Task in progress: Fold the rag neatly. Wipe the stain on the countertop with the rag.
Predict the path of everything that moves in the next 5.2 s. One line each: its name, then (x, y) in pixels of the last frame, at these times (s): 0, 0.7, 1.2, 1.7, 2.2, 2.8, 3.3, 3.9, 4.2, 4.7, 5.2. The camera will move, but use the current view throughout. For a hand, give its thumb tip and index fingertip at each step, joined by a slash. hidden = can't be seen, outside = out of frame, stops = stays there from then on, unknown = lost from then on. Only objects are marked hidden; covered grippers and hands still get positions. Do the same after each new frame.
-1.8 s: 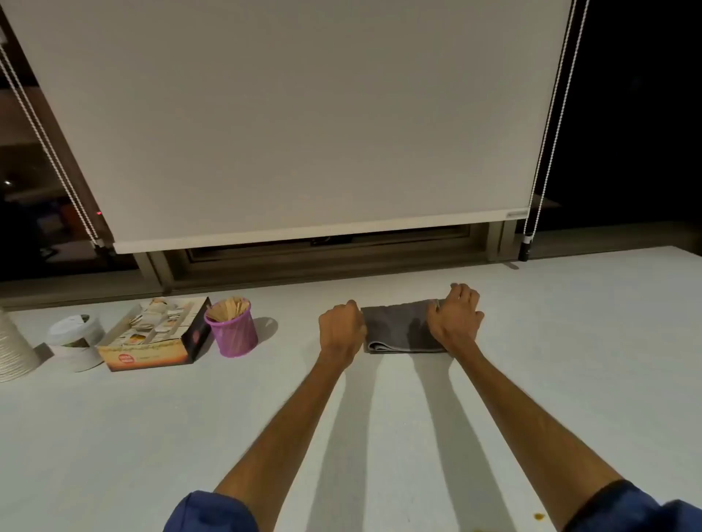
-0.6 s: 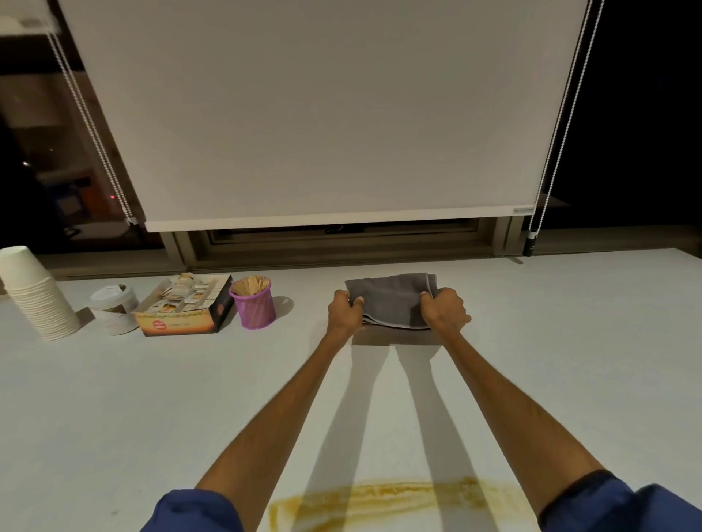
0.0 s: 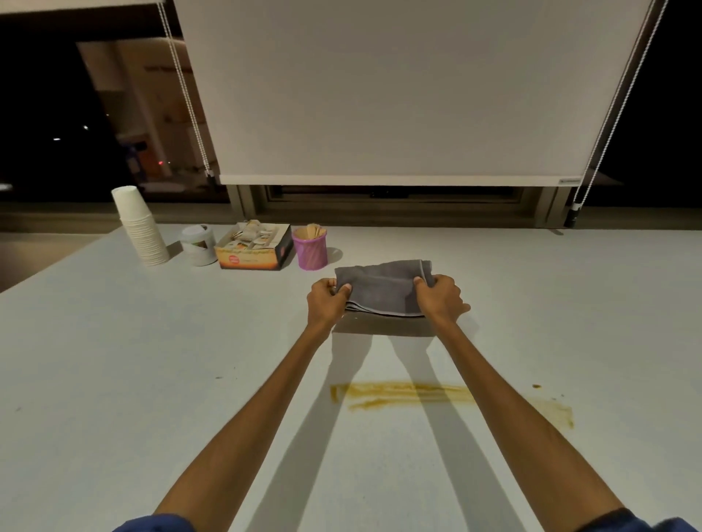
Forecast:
gray rag: (385, 289) (353, 340) (358, 353) (365, 362) (371, 365) (415, 399) (437, 388) (480, 405) (487, 412) (520, 397) (534, 394)
left hand: (347, 286)/(342, 292) (291, 333)/(278, 317) (289, 342)/(285, 321) (285, 357)/(283, 332) (291, 360)/(287, 335) (312, 373)/(310, 347) (331, 376)/(329, 349) (354, 374)/(352, 348) (369, 374)/(368, 346) (400, 369)/(398, 342) (419, 368)/(417, 340)
right hand: (420, 277)/(427, 286) (361, 320)/(382, 299) (317, 343)/(337, 318) (325, 349)/(340, 325) (329, 352)/(347, 328) (369, 381)/(388, 356) (384, 365)/(408, 343) (429, 385)/(452, 359) (437, 396)/(458, 365) (463, 369)/(489, 349) (474, 376)/(496, 350)

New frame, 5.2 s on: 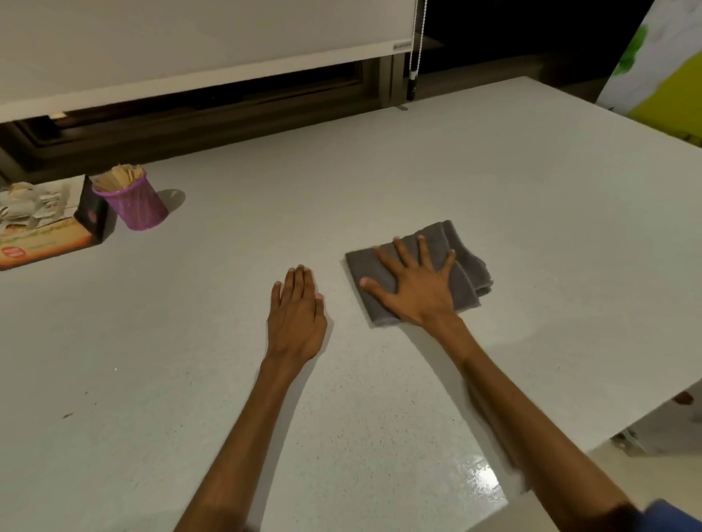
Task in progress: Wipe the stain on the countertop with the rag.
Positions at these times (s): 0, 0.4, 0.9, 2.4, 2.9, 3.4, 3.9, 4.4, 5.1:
gray rag: (417, 274) (439, 270) (446, 269) (340, 313) (314, 321) (320, 298) (319, 315) (308, 277) (313, 293)
left hand: (313, 294)/(302, 267) (336, 277)/(325, 252) (347, 270)/(337, 246) (220, 328)/(202, 305) (209, 343)/(191, 314) (206, 337)/(189, 309) (211, 332)/(193, 303) (220, 311)/(207, 286) (218, 323)/(202, 298)
right hand: (365, 280)/(377, 247) (391, 278)/(402, 246) (404, 276)/(411, 244) (291, 340)/(292, 298) (261, 352)/(270, 305) (279, 307)/(281, 276) (281, 326)/(277, 299) (267, 289)/(272, 257) (258, 301)/(271, 265)

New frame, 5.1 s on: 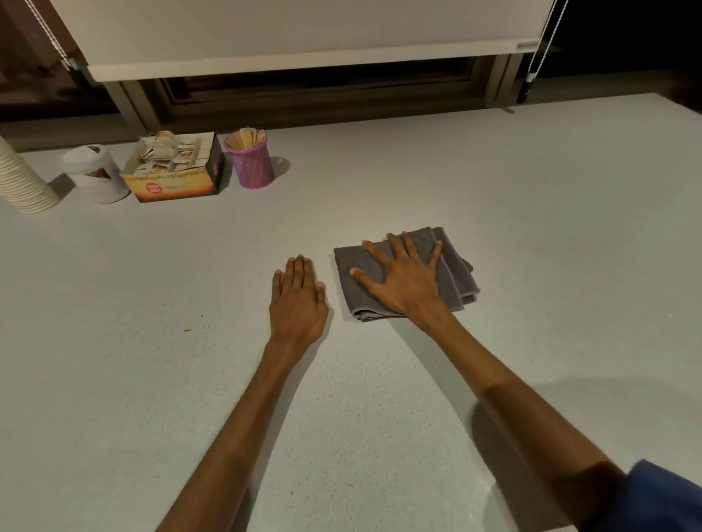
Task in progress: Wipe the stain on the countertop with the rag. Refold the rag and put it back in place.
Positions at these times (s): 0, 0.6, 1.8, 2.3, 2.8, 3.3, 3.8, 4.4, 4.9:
gray rag: (404, 274) (412, 282) (398, 274) (397, 270) (404, 260) (417, 175) (427, 105) (413, 153) (404, 161)
left hand: (316, 283)/(303, 257) (315, 281)/(308, 262) (355, 245)/(356, 250) (357, 265)/(337, 281) (361, 236)/(350, 232) (378, 152)/(368, 142) (419, 66)/(411, 52) (380, 139)/(372, 141) (381, 145)/(366, 142)
right hand: (354, 270)/(368, 240) (353, 281)/(376, 244) (439, 237)/(443, 249) (428, 236)/(446, 257) (430, 232)/(443, 227) (461, 158)/(463, 165) (455, 96)/(447, 95) (440, 127)/(450, 134) (430, 140)/(440, 133)

